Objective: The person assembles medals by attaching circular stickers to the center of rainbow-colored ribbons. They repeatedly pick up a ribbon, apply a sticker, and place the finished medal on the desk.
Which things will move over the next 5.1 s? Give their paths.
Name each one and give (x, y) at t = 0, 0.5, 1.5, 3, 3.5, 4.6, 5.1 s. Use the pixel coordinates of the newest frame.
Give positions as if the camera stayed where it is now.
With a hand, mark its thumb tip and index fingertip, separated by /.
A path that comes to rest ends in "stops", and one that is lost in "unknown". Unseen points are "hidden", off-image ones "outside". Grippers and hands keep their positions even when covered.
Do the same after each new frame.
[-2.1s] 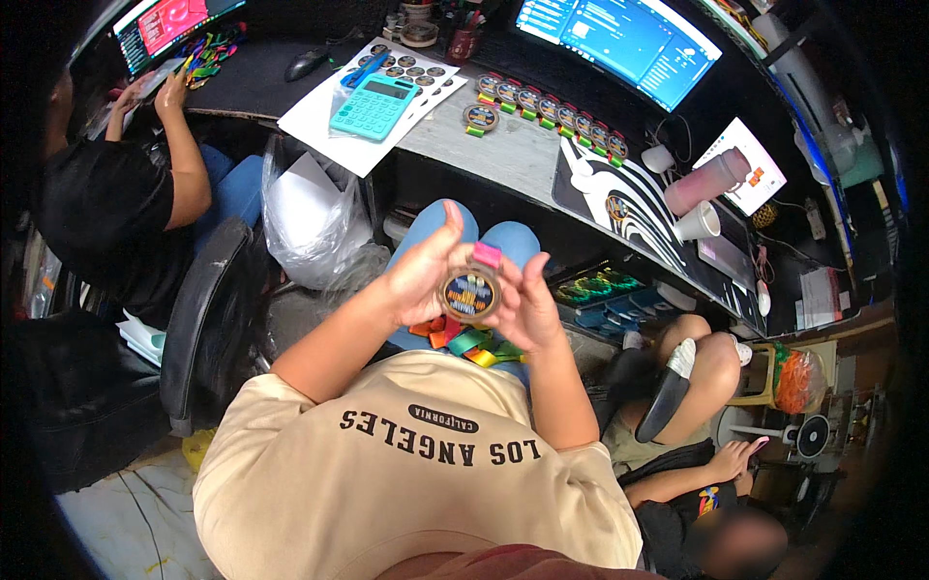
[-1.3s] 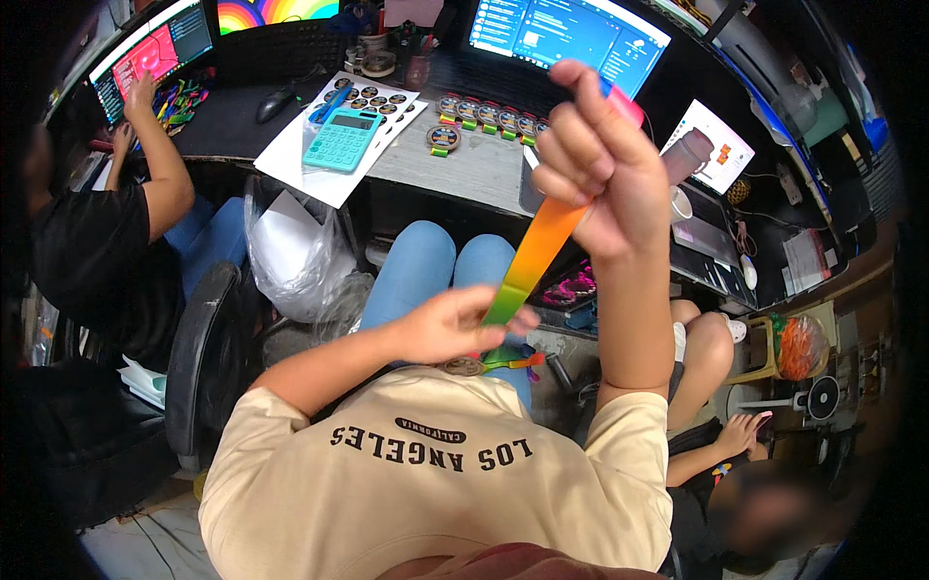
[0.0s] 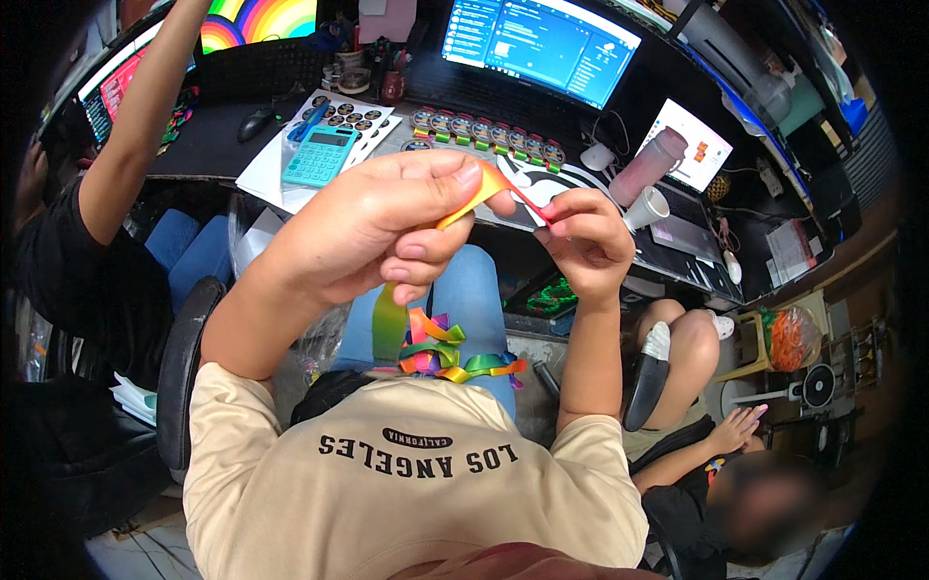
bronze medal with rainbow ribbon: (388, 348) (397, 323) (375, 345) (400, 323) (419, 320) (468, 355) (463, 275)
left hand: (477, 159)/(507, 211) (481, 176)/(506, 230) (446, 254)/(456, 294) (457, 218)/(469, 191) (441, 176)/(449, 151) (416, 317)/(466, 291) (448, 277)/(463, 231)
right hand: (539, 232)/(556, 226) (545, 237)/(554, 213) (516, 251)/(514, 254) (423, 315)/(426, 299) (437, 307)/(442, 297) (498, 301)/(494, 292) (475, 287)/(490, 239)

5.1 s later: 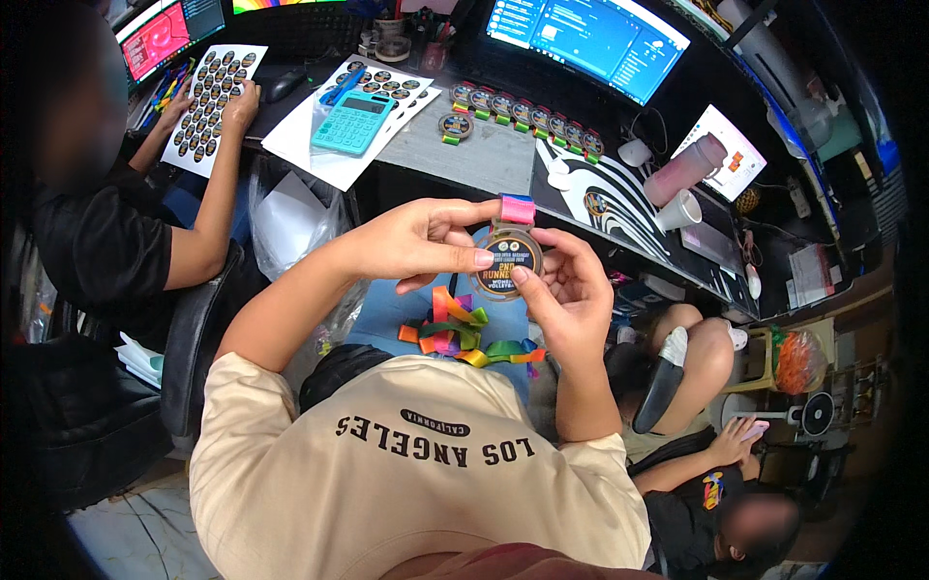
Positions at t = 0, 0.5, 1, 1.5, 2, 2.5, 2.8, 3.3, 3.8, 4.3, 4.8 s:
bronze medal with rainbow ribbon: (507, 261) (490, 234) (486, 173) (484, 140) (482, 134) stops
left hand: (490, 262)/(506, 214) (476, 244)/(486, 206) (472, 178)/(477, 160) (462, 166)/(464, 140) (462, 166)/(461, 136) (461, 168)/(461, 135) (456, 154)/(447, 120) (455, 145)/(443, 114) (443, 172)/(439, 151) (434, 348)/(431, 340) (452, 338)/(469, 306)
right hand: (515, 274)/(536, 226) (497, 239)/(514, 210) (495, 179)/(510, 165) (493, 145)/(499, 135) (488, 143)/(495, 134) (486, 142)/(494, 134) (485, 141)/(494, 134) (484, 143)/(495, 135) (503, 151)/(517, 142) (473, 336)/(470, 322) (515, 261)/(505, 258)

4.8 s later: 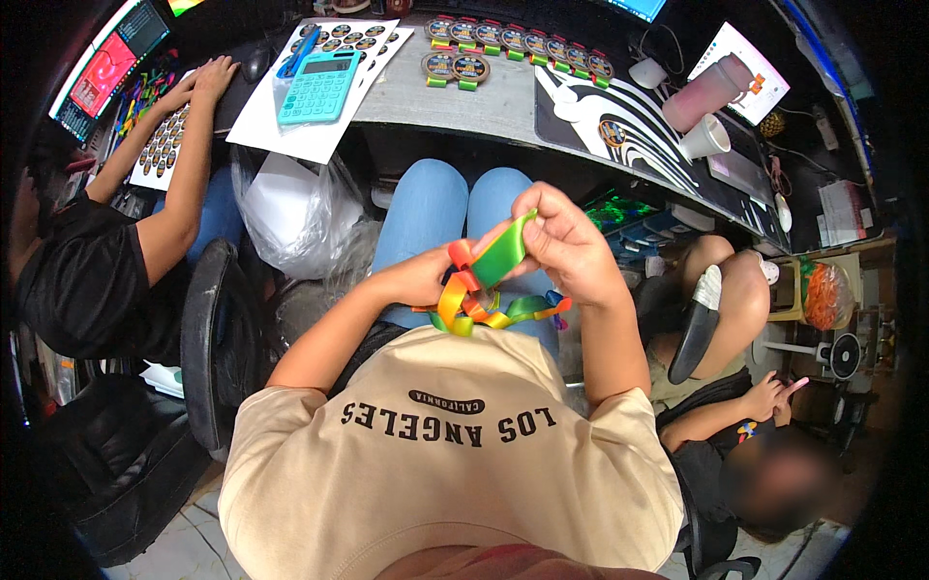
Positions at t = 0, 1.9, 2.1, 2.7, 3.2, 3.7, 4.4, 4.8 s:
bronze medal with rainbow ribbon: (467, 283) (468, 235) (459, 229) (426, 199) (409, 222) (418, 231) (428, 238) (428, 234)
round black printed sticker: hidden (611, 138) (614, 137) (485, 220) (490, 236) (494, 245) stops
left hand: (468, 301)/(483, 263) (478, 235)/(493, 217) (480, 235)/(485, 214) (467, 206)/(449, 169) (451, 231)/(432, 188) (466, 246)/(447, 203) (473, 250)/(464, 212) unknown
right hand: (525, 220)/(513, 216) (608, 144)/(628, 137) (613, 141)/(628, 130) (493, 211)/(494, 176) (494, 241)/(493, 199) (500, 245)/(492, 207) (504, 250)/(493, 213) (504, 252)/(492, 215)

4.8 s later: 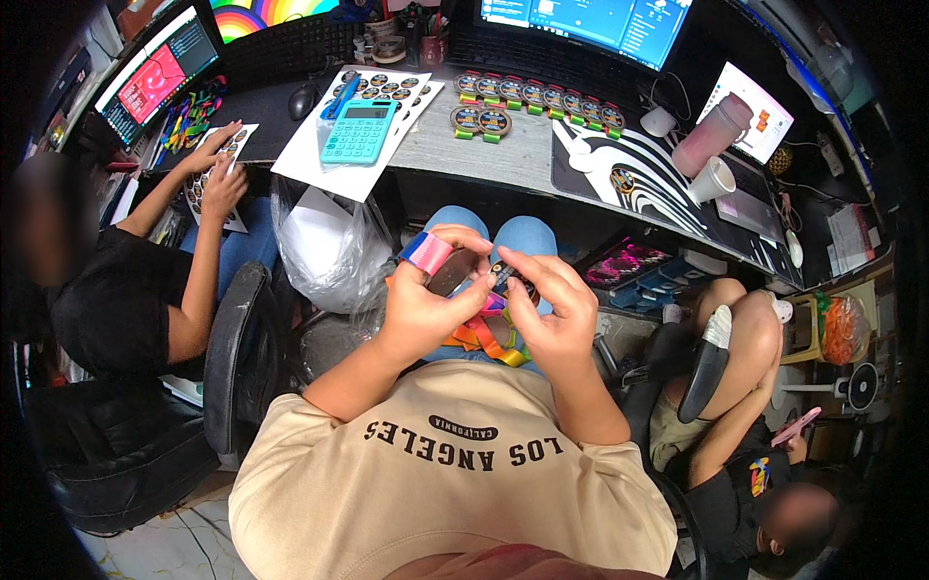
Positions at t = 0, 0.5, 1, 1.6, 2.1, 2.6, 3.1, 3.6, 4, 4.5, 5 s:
bronze medal with rainbow ribbon: (450, 266) (451, 261) (461, 264) (444, 250) (471, 280) (481, 293) stops
round black printed sticker: (511, 280) (501, 291) (494, 285) (497, 244) (529, 263) (482, 297) stops
right hand: (516, 285)/(506, 251) (511, 291)/(511, 264) (508, 280)/(508, 247) (520, 261)/(531, 252) (544, 285)/(543, 272) (507, 314)/(496, 315) (507, 315)/(498, 313) (505, 314)/(498, 308) (507, 316)/(498, 310) (507, 318)/(499, 310) (499, 317)/(498, 300)

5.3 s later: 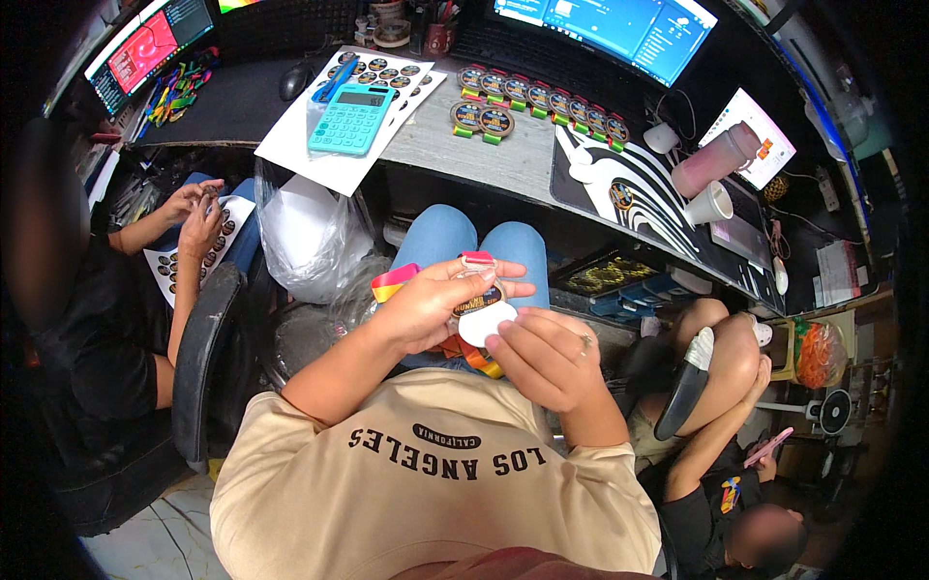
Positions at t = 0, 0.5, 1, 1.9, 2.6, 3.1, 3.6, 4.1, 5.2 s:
bronze medal with rainbow ribbon: (476, 296) (461, 282) (466, 278) (455, 268) (458, 287) (476, 369) (487, 395) (394, 376) (384, 376)
round black printed sticker: (476, 299) (461, 284) (465, 278) (455, 268) (458, 287) hidden hidden hidden hidden
round white sticker backing paper: (486, 322) (582, 170) stops
left hand: (493, 270)/(517, 269) (451, 221)/(502, 249) (433, 209)/(500, 235) (426, 202)/(494, 231) (420, 200)/(499, 266) (487, 358)/(490, 362) (551, 280)/(581, 264) (531, 189)/(538, 248) (535, 210)/(531, 265)
right hand: (504, 347)/(497, 343) (573, 200)/(580, 186) (445, 336)/(447, 271) (466, 319)/(471, 269) (543, 243)/(468, 268) (641, 79)/(600, 88) (646, 62)/(554, 21) (595, 232)/(601, 181) (576, 230)/(581, 233)

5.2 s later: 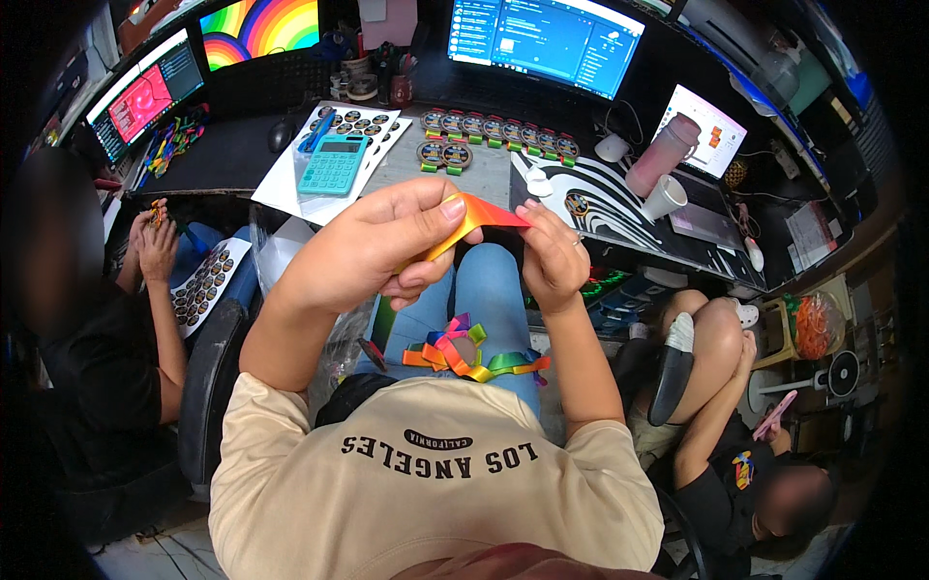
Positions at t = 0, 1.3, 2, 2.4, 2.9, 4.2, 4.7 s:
bronze medal with rainbow ribbon: (370, 355) (447, 311) (486, 284) (497, 299) (492, 256) (484, 173) (484, 169)
round black printed sticker: hidden (447, 311) (477, 305) (497, 300) (492, 256) (484, 173) (484, 169)
left hand: (460, 192)/(469, 237) (484, 188)/(483, 154) (443, 240)/(493, 222) (461, 247)/(497, 247) (490, 266)/(498, 211) (493, 218)/(488, 192) (500, 211)/(490, 185)
right hand: (526, 229)/(526, 228) (458, 288)/(459, 278) (494, 267)/(489, 264) (523, 259)/(541, 263) (511, 251)/(525, 217) (492, 168)/(499, 161) (489, 163)/(495, 157)

